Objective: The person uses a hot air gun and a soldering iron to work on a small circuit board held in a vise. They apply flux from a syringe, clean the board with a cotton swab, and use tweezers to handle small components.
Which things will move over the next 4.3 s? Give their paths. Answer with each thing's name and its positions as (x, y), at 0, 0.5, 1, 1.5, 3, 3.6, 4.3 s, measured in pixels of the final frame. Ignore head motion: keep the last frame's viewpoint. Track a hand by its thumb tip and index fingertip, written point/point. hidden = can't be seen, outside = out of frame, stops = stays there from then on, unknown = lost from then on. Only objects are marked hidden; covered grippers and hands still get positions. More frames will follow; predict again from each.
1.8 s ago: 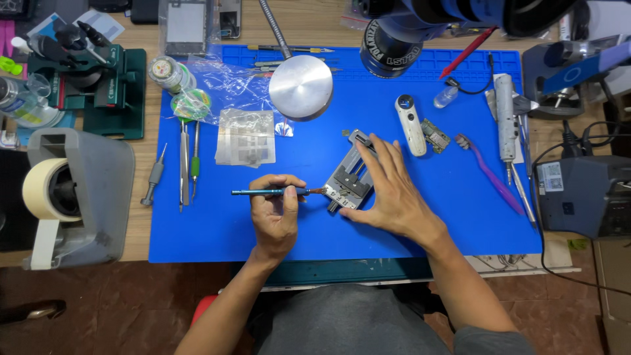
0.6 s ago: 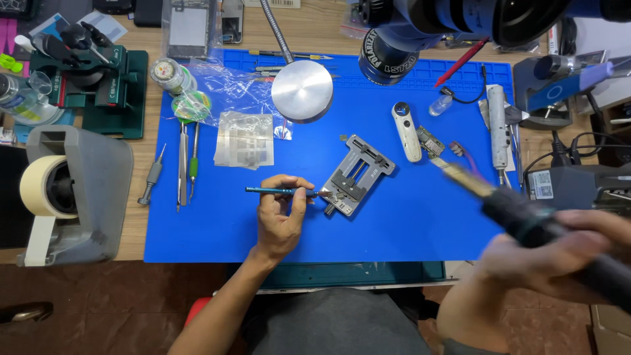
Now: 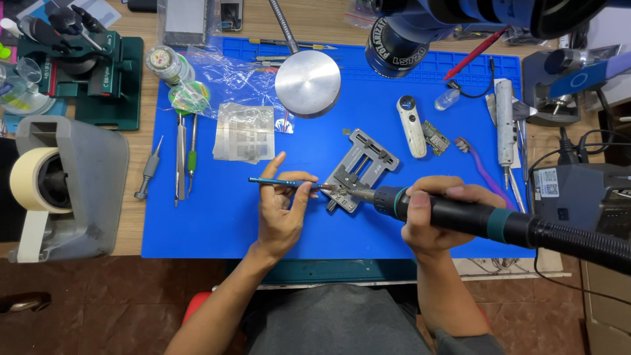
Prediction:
left hand: (308, 185)/(283, 154) (307, 186)/(286, 153) (308, 186)/(294, 160) (308, 185)/(296, 162) (309, 185)/(301, 170) (310, 185)/(302, 172) (311, 183)/(304, 177)

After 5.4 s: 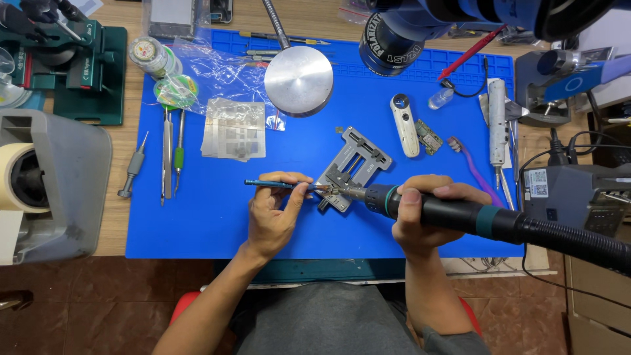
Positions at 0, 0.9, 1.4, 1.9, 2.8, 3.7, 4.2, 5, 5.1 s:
small blue-handled brush: (287, 185) (294, 187) (301, 191) (300, 198) (280, 189) (284, 189) (288, 189) (295, 190) (296, 190)
black hot air gun: (444, 212) (452, 215) (460, 220) (449, 220) (430, 212) (434, 213) (443, 214) stops
left hand: (304, 184)/(295, 182) (313, 189)/(302, 184) (318, 196)/(309, 186) (324, 193)/(309, 195) (299, 187)/(292, 183) (303, 188)/(298, 184) (308, 188)/(302, 184) (313, 191)/(308, 185) (315, 191)/(310, 185)
right hand: (409, 189)/(443, 194) (415, 189)/(452, 195) (433, 197)/(471, 205) (415, 196)/(452, 203) (389, 185)/(427, 193) (392, 185)/(430, 192) (410, 187)/(447, 196) stops

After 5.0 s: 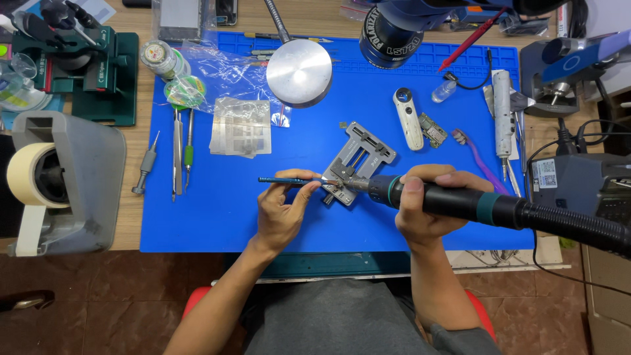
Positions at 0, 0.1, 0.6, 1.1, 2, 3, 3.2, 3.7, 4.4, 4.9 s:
black hot air gun: (444, 200) (447, 202) (454, 210) (451, 207) (440, 201) (431, 195) (434, 196) stops
right hand: (408, 175)/(445, 182) (413, 176)/(448, 183) (419, 182)/(458, 190) (415, 180)/(453, 188) (399, 172)/(440, 181) (393, 168)/(424, 178) (400, 165)/(424, 177) (395, 167)/(426, 177) (391, 165)/(431, 178) (396, 169)/(436, 178)

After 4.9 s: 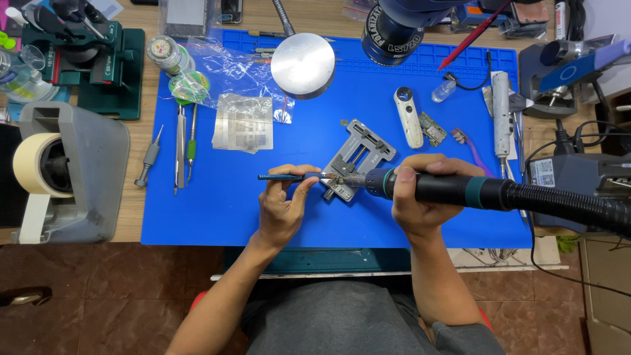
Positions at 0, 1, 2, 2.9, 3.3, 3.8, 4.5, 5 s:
small blue-handled brush: (298, 177) (301, 178) (304, 180) (292, 179) (287, 179) (285, 179) (285, 175) (284, 170)
black hot air gun: (436, 188) (437, 198) (452, 204) (436, 198) (450, 202) (571, 119) outside outside
left hand: (315, 177)/(304, 175) (317, 177)/(306, 175) (322, 179)/(310, 177) (310, 175)/(298, 176) (304, 174)/(293, 175) (304, 178)/(293, 175) (300, 175)/(290, 172) (289, 173)/(289, 163)
right hand: (396, 163)/(435, 172) (404, 174)/(439, 180) (422, 180)/(458, 188) (395, 172)/(431, 179) (418, 179)/(456, 184) unknown

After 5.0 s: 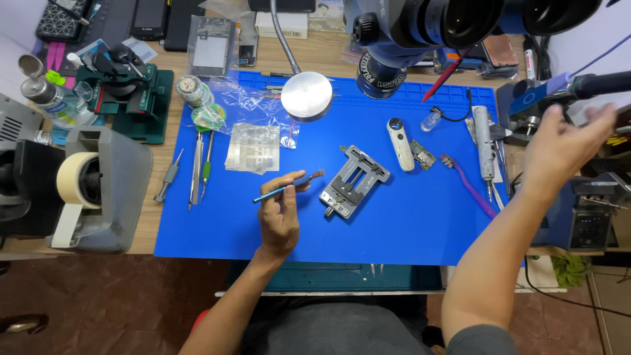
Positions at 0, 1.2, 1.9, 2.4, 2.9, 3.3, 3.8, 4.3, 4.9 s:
small blue-handled brush: (288, 187) (307, 171) stops
pull-out tray with teal mat: (373, 278) (373, 278) (371, 276) (378, 294) (381, 312) (381, 312) (381, 300) (381, 274) (367, 266)
flux syringe with purple label: hidden hidden hidden (529, 310) (525, 293) (509, 294) (473, 295) (418, 215) (381, 187)
left hand: (293, 188)/(293, 179) (263, 183)/(264, 177) (277, 203)/(281, 201) (276, 202)/(280, 200) (275, 204)/(279, 202) (345, 321)/(338, 316) (356, 324)/(346, 330) (371, 279)/(358, 277) (333, 234)/(336, 229)
right hand: (556, 107)/(602, 101) (427, 182)/(424, 181) (356, 297)/(363, 294) (357, 331)/(366, 329) (515, 286)/(531, 289) (500, 297)/(516, 284) (468, 282)/(474, 264) (464, 202)/(419, 196) (411, 168)/(395, 197)

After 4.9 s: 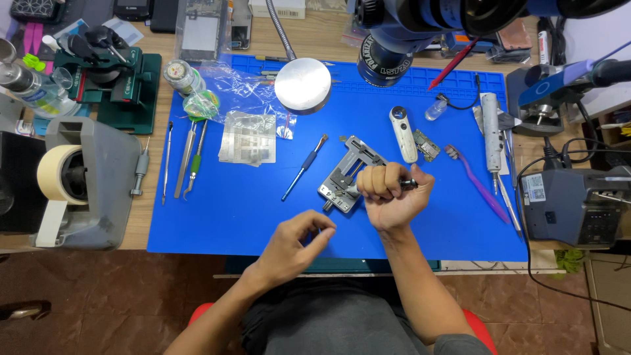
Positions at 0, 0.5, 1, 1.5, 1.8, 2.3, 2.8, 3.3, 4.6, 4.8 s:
flux syringe with purple label: (385, 186) (381, 187) (382, 186) (384, 186) (432, 157) (412, 174) (417, 184) stops
left hand: (333, 234)/(337, 229) (310, 208)/(314, 204) (310, 207)/(314, 202) (311, 207)/(313, 200) (330, 215)/(321, 178) (349, 216)/(334, 177) (353, 223)/(326, 184) (338, 207)/(325, 185) (327, 206)/(316, 190) (326, 207)/(316, 190)
right hand: (417, 166)/(400, 196) (410, 168)/(397, 196) (409, 169)/(397, 196) (420, 166)/(404, 193) (435, 154)/(433, 151) (401, 171)/(406, 160) (367, 185)/(368, 183) (390, 189)/(387, 192) outside outside

